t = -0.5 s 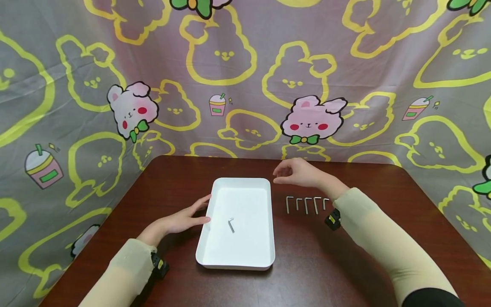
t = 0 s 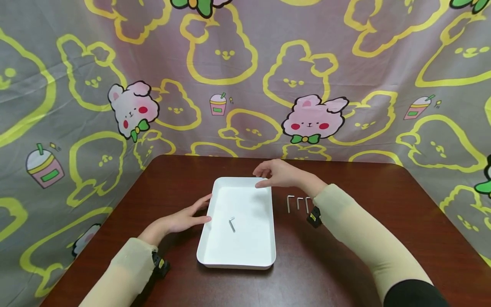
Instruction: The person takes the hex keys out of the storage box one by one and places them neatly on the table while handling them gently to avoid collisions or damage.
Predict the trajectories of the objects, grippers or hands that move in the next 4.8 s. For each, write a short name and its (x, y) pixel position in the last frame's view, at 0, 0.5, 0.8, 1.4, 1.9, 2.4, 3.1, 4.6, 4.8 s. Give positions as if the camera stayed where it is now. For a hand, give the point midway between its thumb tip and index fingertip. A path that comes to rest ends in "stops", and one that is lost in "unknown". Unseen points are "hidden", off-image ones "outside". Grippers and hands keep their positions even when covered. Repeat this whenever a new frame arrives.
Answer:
small silver hex key: (232, 224) (232, 224) (232, 224) (232, 224) (232, 226) (234, 228) (237, 223) (260, 205) (268, 203)
right hand: (254, 183) (237, 196) (232, 205) (232, 219) (232, 222) (232, 222) (237, 218) (260, 201) (268, 199)

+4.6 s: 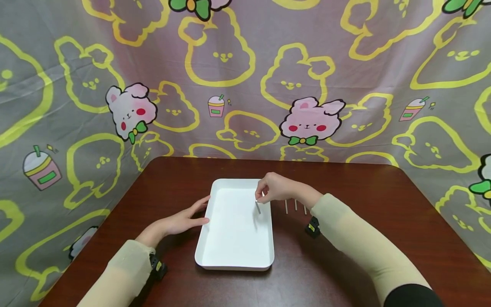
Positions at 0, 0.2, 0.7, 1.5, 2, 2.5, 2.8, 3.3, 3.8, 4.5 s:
small silver hex key: (258, 206) (266, 204) (285, 199) (312, 197) (326, 194) (333, 200) (335, 203) (333, 207) stops
right hand: (259, 202) (266, 200) (285, 195) (312, 194) (328, 191) (335, 198) (338, 201) (336, 204) (332, 203) (332, 202)

